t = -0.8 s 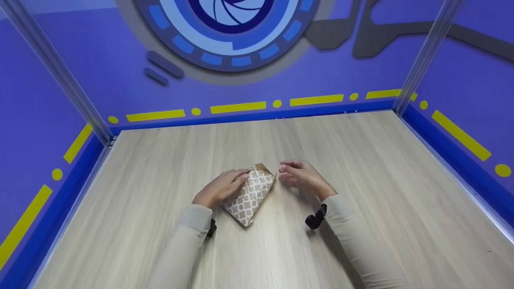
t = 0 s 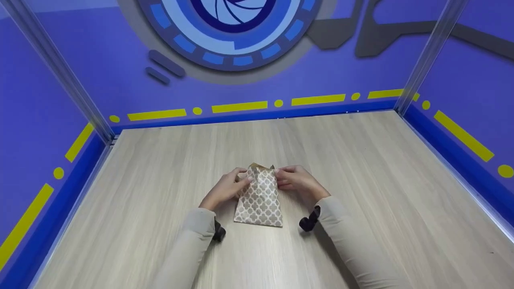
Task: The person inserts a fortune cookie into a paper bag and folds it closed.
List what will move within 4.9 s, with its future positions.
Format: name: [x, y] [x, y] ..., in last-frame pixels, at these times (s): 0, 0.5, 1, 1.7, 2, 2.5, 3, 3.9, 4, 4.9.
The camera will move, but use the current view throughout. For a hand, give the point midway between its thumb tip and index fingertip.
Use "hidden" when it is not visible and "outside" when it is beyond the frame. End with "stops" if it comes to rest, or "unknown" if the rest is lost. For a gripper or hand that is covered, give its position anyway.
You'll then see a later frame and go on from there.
right hand: [278, 176] [275, 175] [275, 170] [274, 166] [273, 168] [274, 170] [276, 171] [277, 172] [277, 172] [278, 177]

